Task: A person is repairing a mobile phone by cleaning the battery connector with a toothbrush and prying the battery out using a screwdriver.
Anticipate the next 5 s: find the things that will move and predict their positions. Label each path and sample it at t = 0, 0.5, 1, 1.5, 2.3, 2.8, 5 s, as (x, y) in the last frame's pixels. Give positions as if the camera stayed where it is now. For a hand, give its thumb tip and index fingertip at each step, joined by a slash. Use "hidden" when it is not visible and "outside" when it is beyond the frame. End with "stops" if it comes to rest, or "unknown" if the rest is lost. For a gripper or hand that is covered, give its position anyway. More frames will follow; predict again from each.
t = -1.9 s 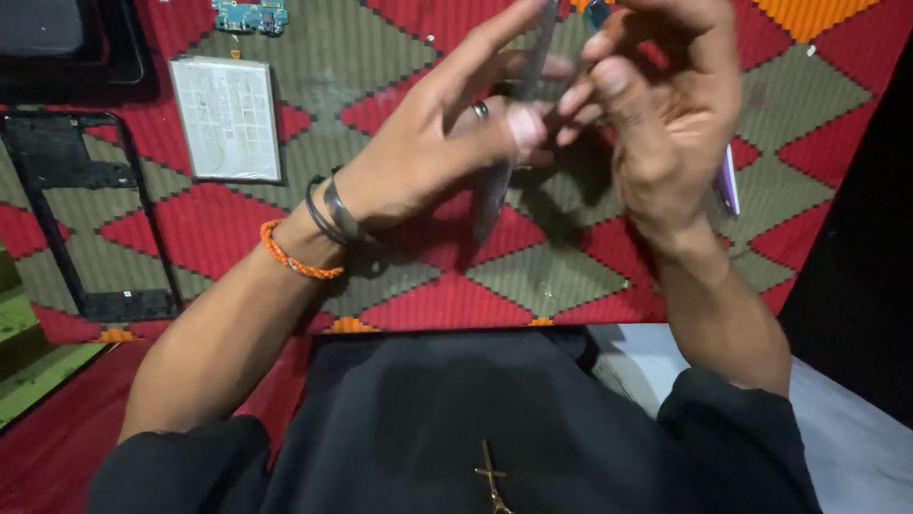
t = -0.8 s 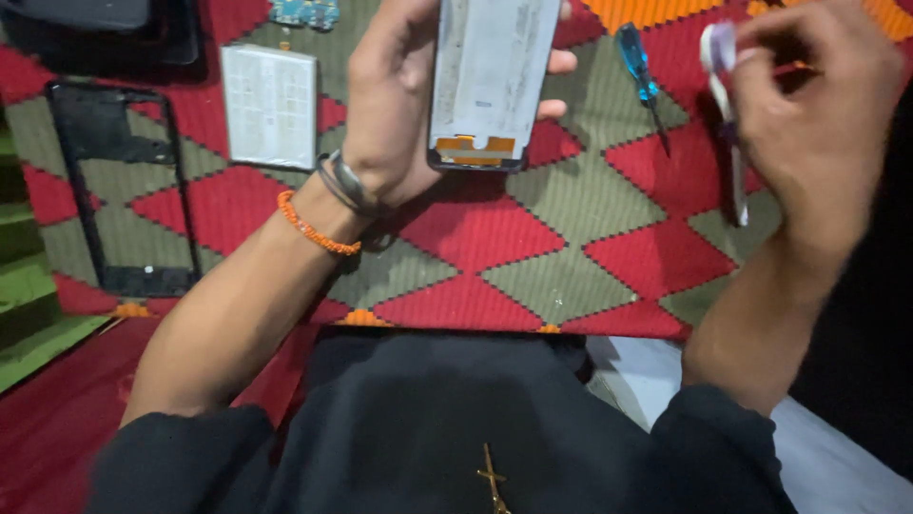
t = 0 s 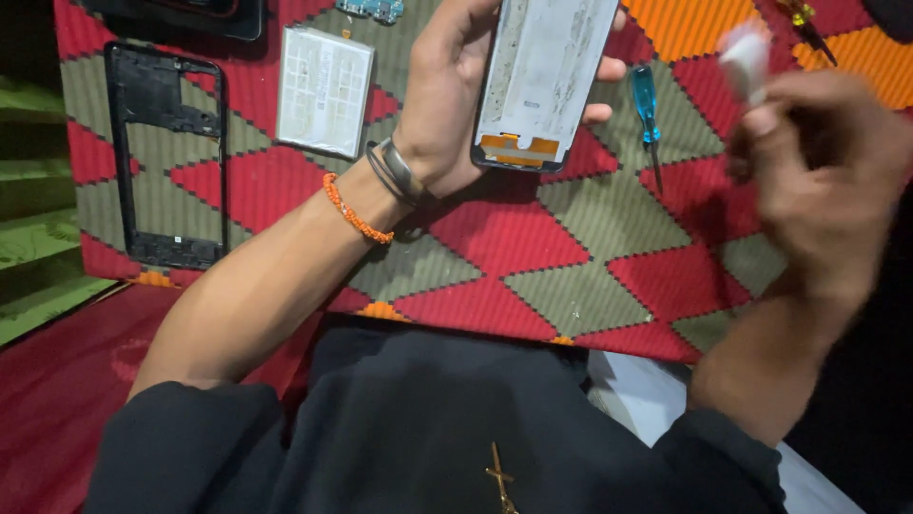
phone display panel: (546, 64) (538, 68) (538, 32) (536, 46) (545, 51) (572, 67) (810, 116)
white and purple toothbrush: (753, 100) (570, 178) (609, 146) (629, 142) (609, 161) (885, 73) outside
left hand: outside/(597, 6) outside outside outside outside (568, 37)/(567, 10) (635, 199)/(661, 170)
right hand: (755, 104)/(768, 105) (551, 188)/(572, 170) (596, 155)/(611, 148) (604, 156)/(629, 146) (593, 166)/(613, 164) (889, 12)/(894, 35) outside

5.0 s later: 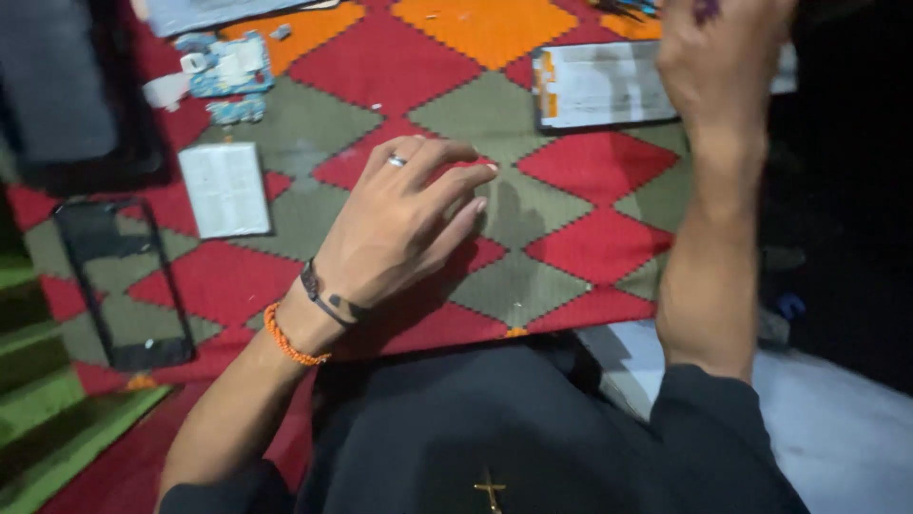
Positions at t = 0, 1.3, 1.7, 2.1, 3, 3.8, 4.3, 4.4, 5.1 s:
white and purple toothbrush: (706, 11) (463, 130) (485, 121) (496, 91) (528, 99) (449, 93) stops
silver phone battery: (225, 190) (173, 190) (396, 137) (413, 95) (434, 128) (462, 166) stops
left hand: (480, 200)/(490, 171) (152, 200)/(142, 172) (386, 138)/(371, 103) (402, 95)/(400, 55) (439, 137)/(439, 89) (414, 159)/(454, 144) (445, 148)/(458, 143) (450, 149)/(458, 145) (437, 153)/(458, 147)
right hand: outside/(699, 7) (481, 119)/(475, 100) (487, 119)/(482, 97) (503, 90)/(504, 73) (532, 92)/(535, 68) (488, 123)/(493, 116) (500, 159)/(504, 141) (499, 159)/(503, 144) (492, 163)/(510, 156)

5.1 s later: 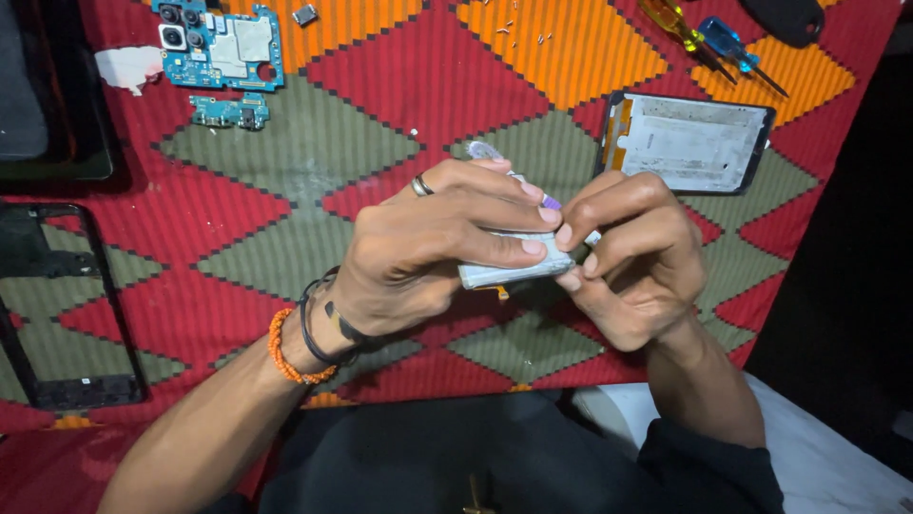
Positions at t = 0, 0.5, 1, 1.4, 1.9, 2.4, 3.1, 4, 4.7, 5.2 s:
silver phone battery: (514, 254) (506, 246) (502, 233) (514, 255) (492, 233) (505, 247) (530, 288) (539, 265) (486, 243) (482, 240)
left hand: (499, 243)/(534, 251) (492, 253)/(531, 248) (515, 255)/(535, 243) (496, 278)/(542, 269) (490, 268)/(520, 247) (501, 272)/(542, 264) (487, 295)/(549, 285) (481, 271)/(544, 249) (514, 243)/(513, 215) (509, 244)/(511, 218)
right hand: (564, 264)/(589, 262) (566, 259)/(577, 248) (564, 238)/(568, 249) (576, 292)/(586, 277) (584, 287)/(639, 295) (593, 277)/(630, 317) (597, 312)/(626, 327) (606, 286)/(637, 320) (567, 236)/(566, 215) (559, 230)/(558, 215)

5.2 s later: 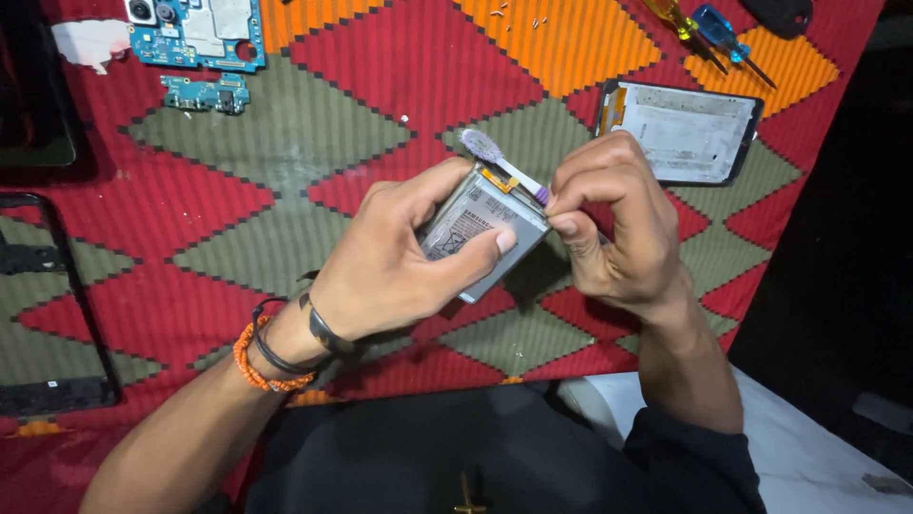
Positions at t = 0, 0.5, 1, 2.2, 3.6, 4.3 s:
silver phone battery: (482, 231) (482, 232) (485, 234) (470, 210) (465, 214) (435, 187)
left hand: (511, 235)/(512, 209) (511, 235)/(503, 214) (509, 238)/(506, 217) (490, 214)/(476, 185) (504, 210)/(478, 206) (455, 160)/(444, 160)
right hand: (562, 221)/(559, 206) (560, 197)/(548, 199) (603, 178)/(590, 177) (523, 197)/(544, 187) (538, 197)/(552, 225) (593, 217)/(588, 220)

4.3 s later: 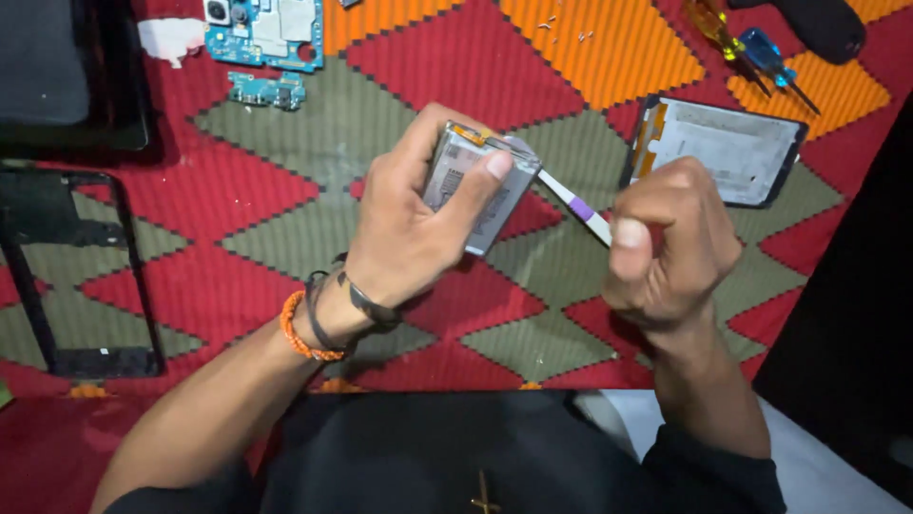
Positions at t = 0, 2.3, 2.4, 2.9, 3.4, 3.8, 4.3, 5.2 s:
silver phone battery: (479, 186) (530, 237) (531, 235) (535, 229) (551, 266) (552, 267) stops
left hand: (502, 160)/(489, 160) (507, 266)/(544, 253) (507, 267)/(545, 264) (531, 295)/(549, 272) (559, 283)/(566, 251) (564, 289)/(566, 252) (571, 287)/(565, 253) (572, 296)/(566, 252)
right hand: (635, 223)/(626, 227) outside/(904, 128) outside (708, 240)/(711, 221) (602, 274)/(617, 241) (616, 264)/(619, 244) (621, 263)/(621, 247) (630, 267)/(621, 257)

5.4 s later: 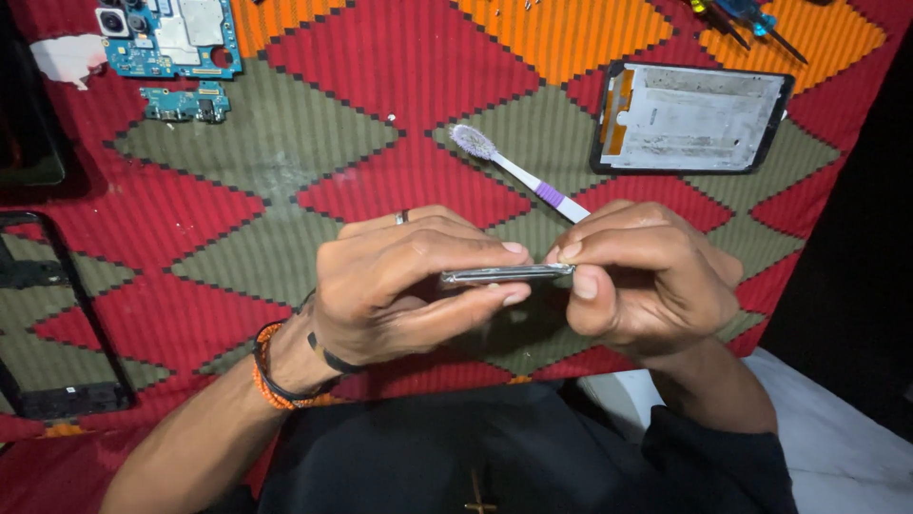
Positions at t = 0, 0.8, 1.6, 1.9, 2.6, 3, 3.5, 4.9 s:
silver phone battery: (506, 274) (510, 279) (499, 288) (505, 308) (511, 314) (516, 310) (495, 261) (517, 265)
blue-handled screwdriver: (758, 20) (758, 20) (758, 20) (758, 20) (758, 20) (758, 20) (758, 20) (771, 137)
left hand: (529, 298)/(511, 253) (530, 305)/(520, 253) (513, 292)/(508, 245) (513, 314)/(518, 271) (521, 315)/(516, 289) (526, 313)/(529, 289) (494, 250)/(515, 226) (512, 251)/(539, 231)
right hand: (575, 263)/(578, 246) (596, 256)/(575, 258) (580, 271)/(584, 258) (582, 303)/(586, 284) (594, 307)/(602, 294) (585, 309)/(600, 313) (639, 245)/(643, 252) (839, 107)/(813, 91)

